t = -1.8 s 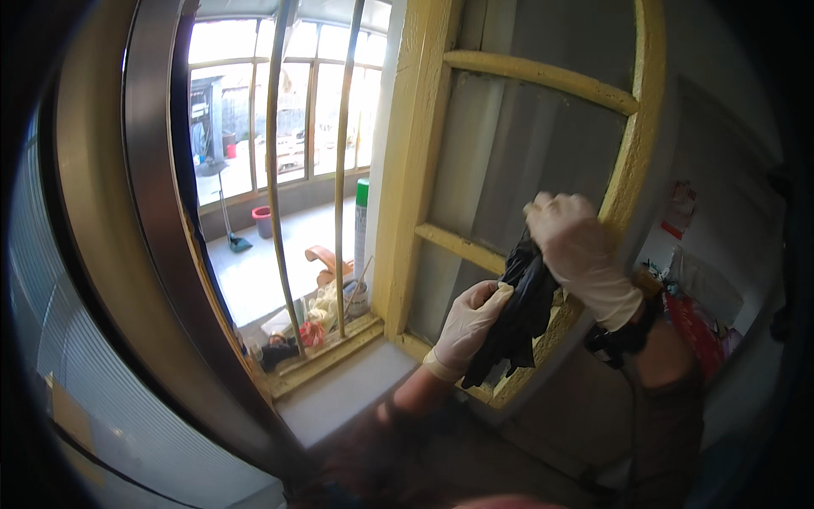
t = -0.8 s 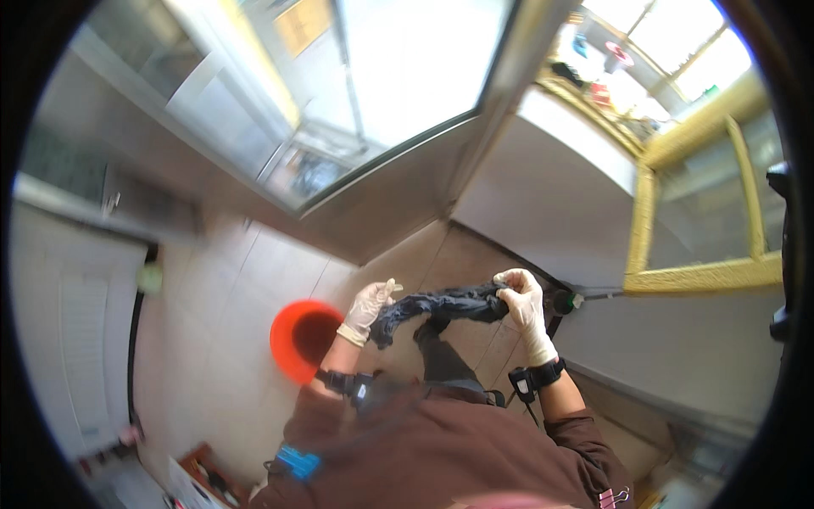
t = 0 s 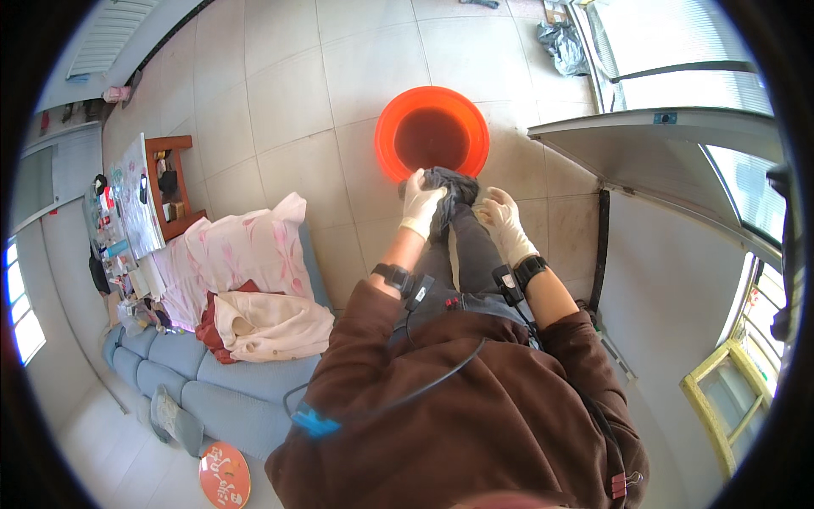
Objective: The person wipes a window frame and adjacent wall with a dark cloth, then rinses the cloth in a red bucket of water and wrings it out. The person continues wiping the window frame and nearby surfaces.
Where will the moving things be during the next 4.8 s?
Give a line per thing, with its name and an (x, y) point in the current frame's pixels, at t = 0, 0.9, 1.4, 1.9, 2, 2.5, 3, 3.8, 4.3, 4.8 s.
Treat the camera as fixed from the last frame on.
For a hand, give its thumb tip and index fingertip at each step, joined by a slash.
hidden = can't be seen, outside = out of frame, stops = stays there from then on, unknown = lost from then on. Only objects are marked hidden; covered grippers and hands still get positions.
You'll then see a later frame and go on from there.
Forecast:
dark cleaning cloth: (449, 193) (437, 143) (413, 135) (416, 139) (418, 137) (416, 139) (416, 140) (424, 147) (429, 156) (430, 147)
left hand: (444, 188)/(423, 170) (413, 154)/(419, 130) (402, 160)/(402, 162) (410, 161)/(426, 166) (418, 170)/(423, 156) (411, 147)/(422, 155) (409, 153)/(425, 158) (425, 155)/(425, 147) (422, 158)/(415, 166) (418, 154)/(417, 157)
right hand: (483, 197)/(482, 191) (438, 193)/(435, 196) (447, 133)/(453, 131) (414, 153)/(417, 154) (405, 150)/(410, 157) (411, 154)/(414, 157) (418, 153)/(420, 160) (437, 147)/(432, 156) (435, 158)/(444, 154) (447, 142)/(454, 140)

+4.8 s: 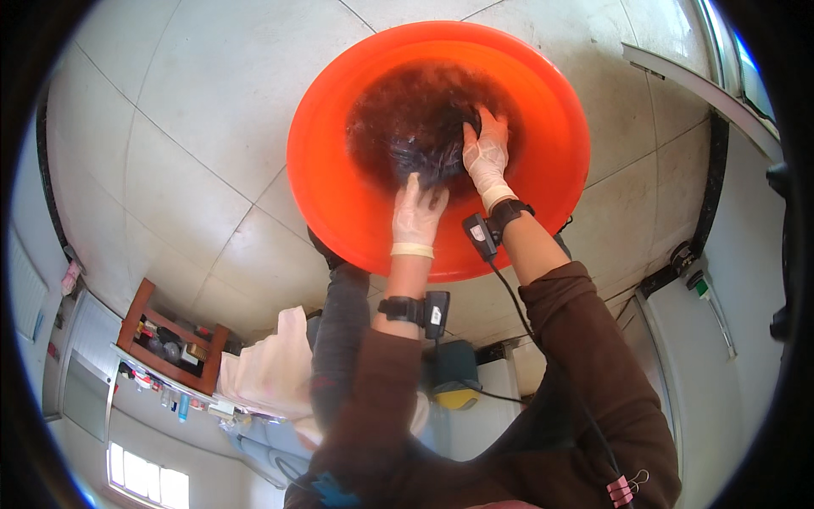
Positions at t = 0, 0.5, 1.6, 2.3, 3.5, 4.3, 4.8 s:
dark cleaning cloth: (430, 150) (420, 169) (418, 149) (474, 242) (452, 226) (480, 374) (441, 270)
left hand: (414, 179)/(415, 169) (414, 180)/(414, 165) (409, 195)/(415, 183) (432, 214)/(446, 204) (475, 271)/(464, 240) (523, 391)/(504, 333) (482, 307)/(465, 272)
right hand: (459, 122)/(471, 110) (439, 136)/(449, 152) (441, 186)/(444, 164) (517, 244)/(506, 221) (432, 244)/(455, 214) (456, 378)/(462, 352) (440, 294)/(440, 272)

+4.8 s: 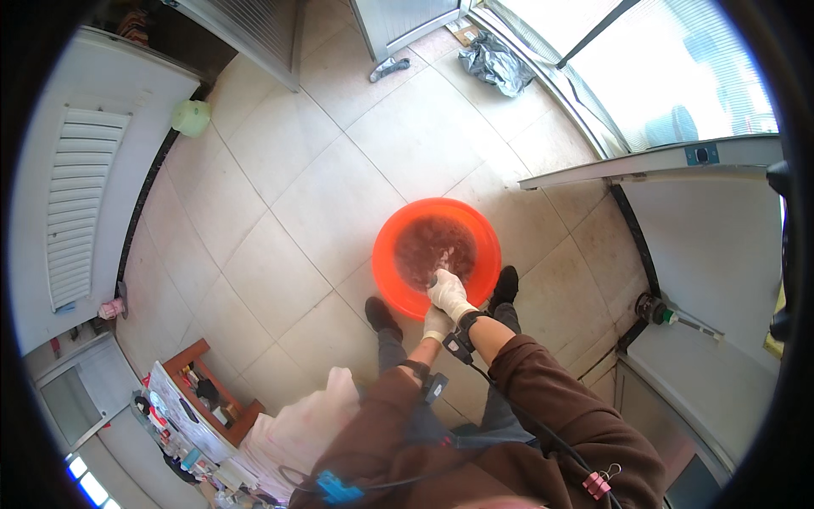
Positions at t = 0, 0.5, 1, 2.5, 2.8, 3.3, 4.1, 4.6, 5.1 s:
dark cleaning cloth: (435, 285) (435, 295) (478, 305) (703, 319) (706, 301) hidden hidden hidden hidden
left hand: (457, 309)/(448, 298) (456, 316)/(452, 295) (483, 329)/(476, 302) (691, 309)/(696, 297) (698, 269)/(694, 269) unknown
right hand: (434, 287)/(434, 282) (424, 292)/(431, 277) (478, 306)/(467, 293) (721, 327)/(731, 269) (697, 312)/(725, 267) unknown

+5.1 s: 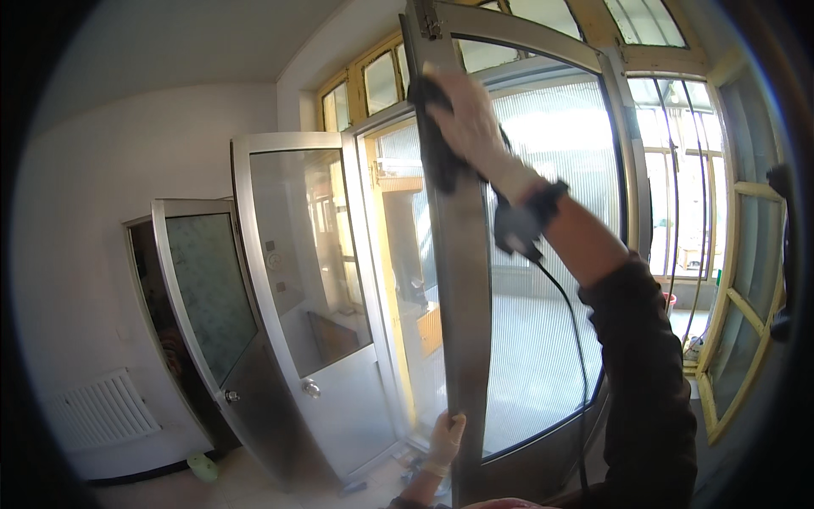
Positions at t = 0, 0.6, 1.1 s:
dark cleaning cloth: (438, 134) (467, 52) (481, 56)
right hand: (431, 102)/(428, 71) (478, 31)/(483, 16) (479, 31)/(487, 21)

